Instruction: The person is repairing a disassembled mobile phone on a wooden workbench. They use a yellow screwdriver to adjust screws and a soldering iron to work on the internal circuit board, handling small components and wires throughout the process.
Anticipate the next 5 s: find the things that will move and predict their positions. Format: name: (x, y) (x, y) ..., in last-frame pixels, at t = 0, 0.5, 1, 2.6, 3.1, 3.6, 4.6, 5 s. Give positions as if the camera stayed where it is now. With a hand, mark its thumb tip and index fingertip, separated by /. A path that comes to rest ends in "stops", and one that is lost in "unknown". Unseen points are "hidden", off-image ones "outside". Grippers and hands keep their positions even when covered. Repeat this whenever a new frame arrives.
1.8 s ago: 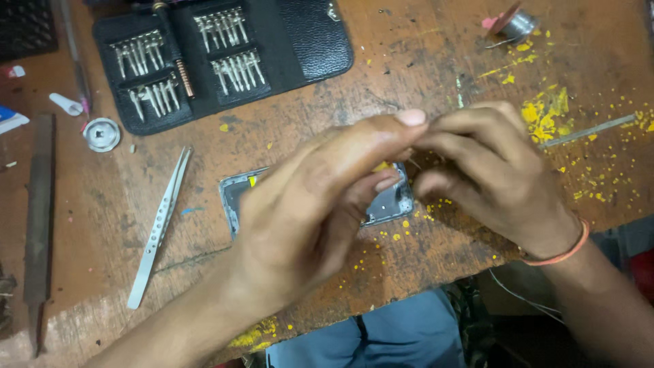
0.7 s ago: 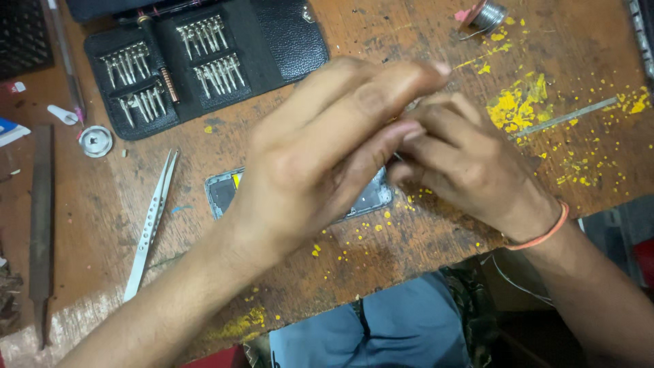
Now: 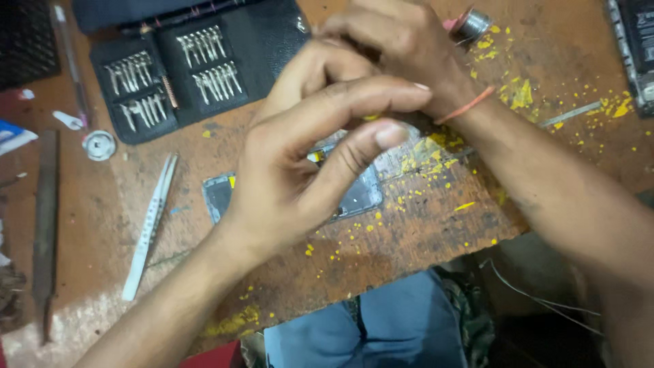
yellow screwdriver: (372, 119) (403, 123) (385, 118) (353, 150) (288, 151) (240, 178) (266, 152) (155, 107)
opened phone with white and yellow battery: (292, 198) (292, 198) (292, 198) (292, 198) (292, 198) (290, 201) (342, 180) (355, 170)
left hand: (396, 132)/(413, 88) (408, 145)/(434, 93) (392, 140)/(403, 100) (396, 172)/(392, 136) (271, 170)/(300, 140) (254, 241)/(253, 185) (277, 240)/(288, 146) (198, 119)/(183, 103)
right hand: (335, 60)/(333, 38) (324, 48)/(330, 37) (330, 46)/(329, 33) outside unknown

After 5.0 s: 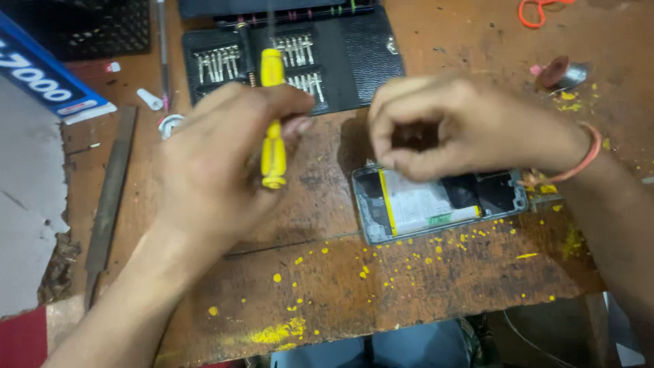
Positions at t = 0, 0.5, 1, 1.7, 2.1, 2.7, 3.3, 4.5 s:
yellow screwdriver: (273, 107) (302, 122) (305, 126) (304, 128) (303, 129) (303, 128) (303, 129) (318, 159)
left hand: (306, 125)/(302, 108) (332, 148)/(325, 131) (330, 154)/(322, 136) (328, 159)/(325, 132) (328, 156)/(326, 136) (330, 157)/(329, 135) (329, 158)/(322, 140) (348, 189)/(355, 167)
right hand: (391, 159)/(390, 153) (369, 179)/(353, 168) (373, 165)/(373, 159) (349, 176)/(358, 154) (347, 161)/(350, 139) (344, 152)/(354, 131) (367, 184)/(362, 172) (379, 179)/(365, 165)

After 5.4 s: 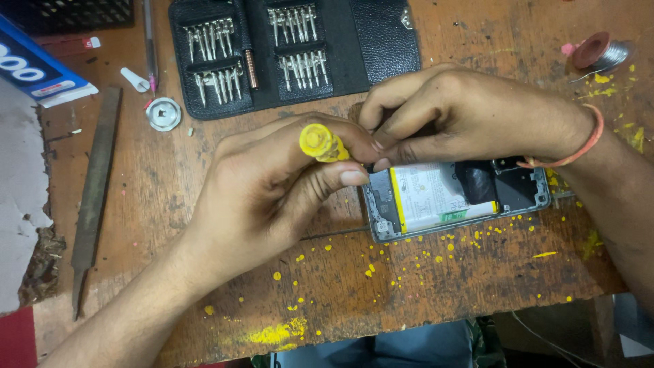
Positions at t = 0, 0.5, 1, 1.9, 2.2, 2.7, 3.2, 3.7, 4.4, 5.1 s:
yellow screwdriver: (328, 147) (321, 144) (321, 133) (391, 117) (423, 110) (405, 122) (390, 132) (351, 93) (358, 170) hidden
opened phone with white and yellow battery: (456, 191) (458, 192) (460, 193) (450, 200) (448, 195) (447, 200) (447, 200) (447, 200) (439, 196) (416, 188)
left hand: (357, 176)/(369, 153) (352, 171)/(359, 154) (352, 162)/(350, 102) (421, 138)/(442, 89) (422, 145)/(448, 91) (417, 161)/(442, 118) (416, 150)/(430, 112) (365, 127)/(346, 46) (360, 182)/(357, 111) (383, 185)/(414, 107)
right hand: (390, 171)/(383, 163) (388, 172)/(374, 163) (389, 173)/(367, 160) (389, 153)/(374, 128) (387, 140)/(366, 109) (363, 142)/(358, 116) (366, 113)/(357, 78) (485, 230)/(471, 209) (402, 251)/(418, 236) (395, 234)/(405, 211)

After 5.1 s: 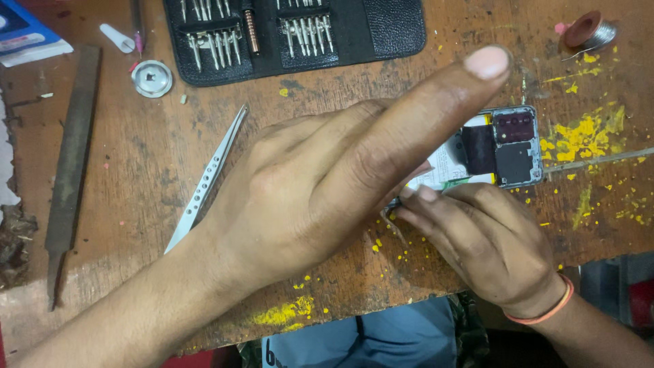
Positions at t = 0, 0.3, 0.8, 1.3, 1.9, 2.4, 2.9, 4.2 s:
yellow screwdriver: hidden hidden hidden (425, 173) hidden hidden (511, 149) hidden
opened phone with white and yellow battery: (457, 155) (460, 157) (465, 158) (485, 147) (485, 145) (489, 148) (515, 162) (498, 180)
left hand: (411, 155)/(477, 60) (390, 159)/(445, 72) (384, 181)/(436, 112) (389, 197)/(427, 134) (408, 192)/(445, 154) (418, 194)/(478, 151) (506, 180)/(589, 123) (488, 258)/(560, 236)
right hand: (407, 209)/(430, 183) (409, 206)/(430, 180) (411, 211)/(433, 187) (409, 210)/(434, 167) (412, 208)/(428, 170) (417, 209)/(434, 177) (489, 79)/(455, 48) (444, 155)/(434, 129)

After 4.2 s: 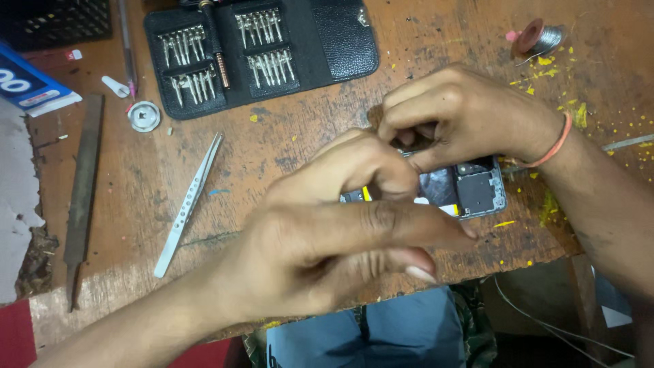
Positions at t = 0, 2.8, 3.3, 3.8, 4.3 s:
yellow screwdriver: hidden (344, 83) (351, 94) (358, 109) (356, 110)
opened phone with white and yellow battery: (421, 192) (415, 199) (411, 201) (404, 206) (402, 207)
left hand: (412, 264)/(458, 239) (326, 132)/(346, 105) (329, 143)/(353, 115) (339, 156)/(353, 132) (337, 156)/(350, 133)
right hand: (404, 168)/(390, 146) (461, 64)/(483, 70) (373, 249)/(369, 235) (365, 248)/(361, 236) (366, 249)/(360, 236)

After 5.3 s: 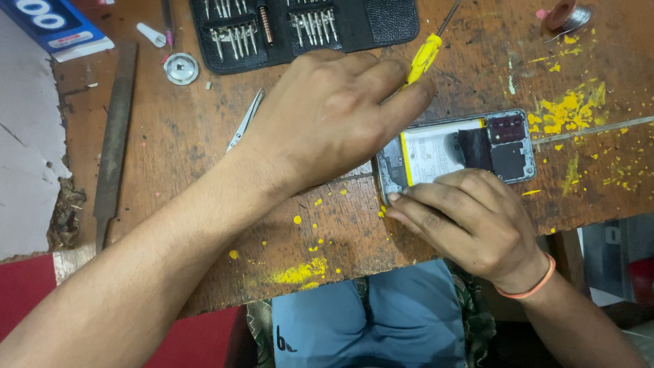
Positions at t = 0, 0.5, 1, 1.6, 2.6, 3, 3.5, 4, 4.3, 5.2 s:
yellow screwdriver: (421, 63) (422, 64) (421, 65) (423, 67) (449, 125) (447, 122) (458, 164) (459, 165) (460, 165) (447, 191)
opened phone with white and yellow battery: (456, 157) (455, 156) (454, 157) (456, 156) (477, 140) stops
left hand: (391, 113)/(409, 90) (390, 110)/(411, 89) (391, 112)/(410, 90) (394, 115)/(417, 90) (445, 165)/(486, 94) (443, 158)/(485, 104) (457, 195)/(500, 146) (442, 195)/(505, 168) (458, 191)/(520, 167) (497, 243)/(495, 208)
right hand: (396, 216)/(401, 200) (411, 214)/(394, 195) (401, 215)/(399, 195) (399, 213)/(396, 197) (407, 73)/(398, 70) (399, 78)/(388, 73) (393, 77)/(384, 74) stops

